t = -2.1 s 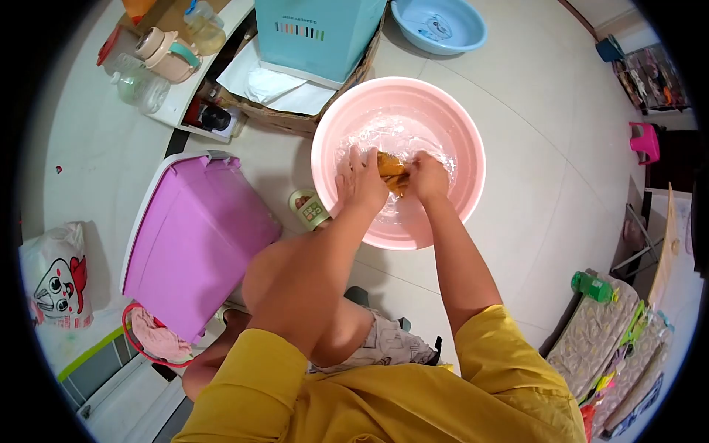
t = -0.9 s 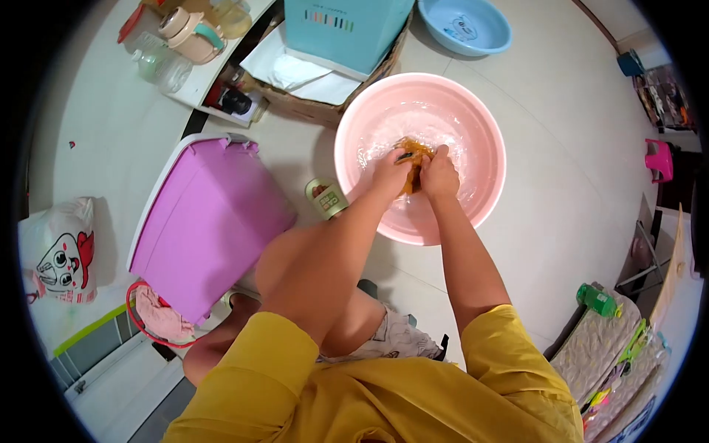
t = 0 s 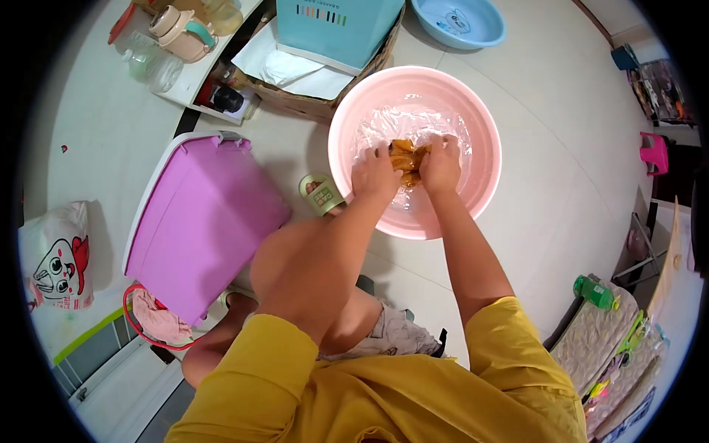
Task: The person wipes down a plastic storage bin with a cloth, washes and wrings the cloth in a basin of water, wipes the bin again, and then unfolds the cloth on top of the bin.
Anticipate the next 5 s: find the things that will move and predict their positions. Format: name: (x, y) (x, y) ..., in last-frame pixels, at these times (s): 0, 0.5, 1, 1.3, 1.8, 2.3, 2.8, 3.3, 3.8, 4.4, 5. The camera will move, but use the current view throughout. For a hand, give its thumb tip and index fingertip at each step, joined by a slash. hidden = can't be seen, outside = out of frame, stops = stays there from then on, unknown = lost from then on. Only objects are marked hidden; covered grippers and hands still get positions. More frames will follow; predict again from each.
mustard yellow cloth with patterned back: (407, 162) (399, 149) (407, 159) (407, 161) (416, 159) (419, 169) (421, 157) (437, 170) (427, 164) (432, 164) (422, 142)
left hand: (398, 169)/(387, 142) (391, 135)/(403, 143) (405, 183)/(403, 163) (393, 175)/(391, 152) (416, 158)/(409, 147) (420, 153)/(416, 157) (414, 160)/(414, 158) (420, 151)/(393, 126) (448, 180)/(416, 145) (448, 178)/(419, 136) (412, 146)/(403, 144)
right hand: (427, 149)/(427, 133) (398, 142)/(404, 147) (427, 156)/(425, 153) (424, 161)/(429, 155) (436, 142)/(438, 149) (432, 147)/(419, 143) (409, 145)/(406, 136) (417, 159)/(413, 151) (405, 138)/(403, 154) (421, 133)/(414, 155) (411, 145)/(416, 126)

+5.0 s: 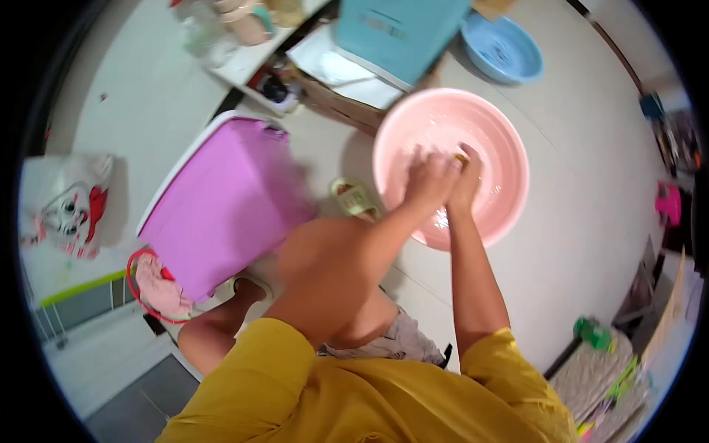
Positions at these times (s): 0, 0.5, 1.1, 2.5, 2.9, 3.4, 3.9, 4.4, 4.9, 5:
mustard yellow cloth with patterned back: (461, 162) (307, 140) (283, 133) (253, 180) (219, 234) (168, 301) (143, 279) (133, 260) (152, 312) (155, 301)
purple plastic storage bin with white lid: (224, 204) (215, 209) (228, 218) (219, 250) (215, 274) (215, 295) (192, 276) (184, 265) (202, 312) (206, 305)
left hand: (454, 163)/(444, 161) (275, 121)/(278, 117) (275, 114)/(252, 111) (216, 191)/(210, 179) (156, 274)/(156, 258) (128, 319)/(128, 303) (118, 294)/(118, 281) (114, 279)/(114, 267) (124, 321)/(119, 306) (126, 312)/(121, 299)
right hand: (450, 162)/(457, 146) (298, 111)/(300, 116) (273, 123)/(272, 130) (233, 145)/(232, 164) (186, 200)/(193, 218) (137, 283)/(148, 281) (119, 268)/(127, 263) (113, 250)/(121, 246) (125, 297)/(132, 291) (126, 286)/(135, 279)

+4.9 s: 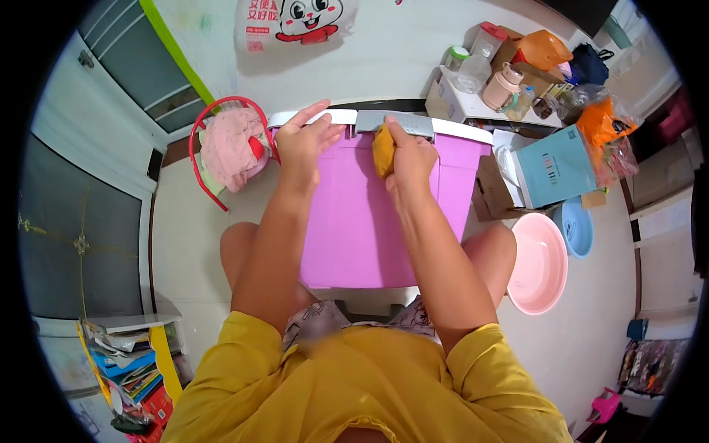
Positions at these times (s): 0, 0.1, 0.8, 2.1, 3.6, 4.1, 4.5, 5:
mustard yellow cloth with patterned back: (383, 151) (385, 149) (372, 125) (351, 175) (356, 164) (368, 188) (363, 182) (372, 187)
purple plastic storage bin with white lid: (374, 199) (377, 200) (369, 172) stops
left hand: (328, 114)/(328, 103) (330, 114)/(331, 104) (324, 96)/(325, 89) (346, 157)/(335, 139) (342, 144)/(348, 127) (337, 185)/(341, 166) (335, 170)/(331, 116) (350, 178)/(339, 131)
right hand: (390, 114)/(392, 121) (391, 112)/(395, 120) (375, 92)/(375, 102) (372, 175)/(369, 169) (387, 163)/(385, 142) (406, 159)/(402, 145) (398, 170)/(394, 154) (397, 184)/(395, 166)

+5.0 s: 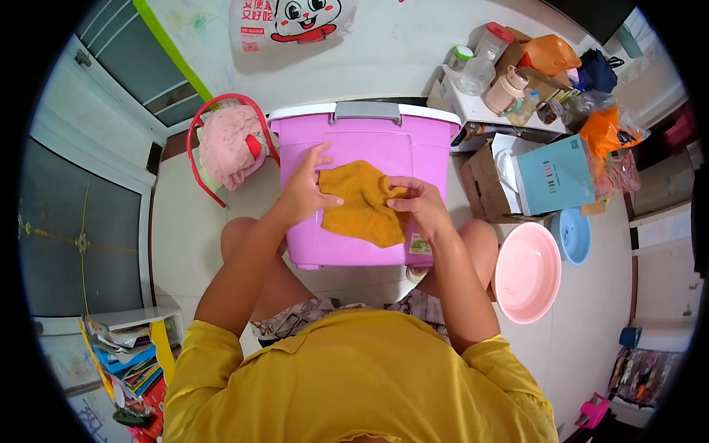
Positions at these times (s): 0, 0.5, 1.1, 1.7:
mustard yellow cloth with patterned back: (362, 203) (368, 162) (370, 182) (366, 169)
left hand: (340, 195)/(330, 144) (329, 183)/(332, 152) (324, 174)/(328, 163) (340, 170)/(337, 152)
right hand: (388, 200)/(387, 180) (405, 180)/(417, 142) (418, 174)/(410, 164) (407, 160)/(417, 145)

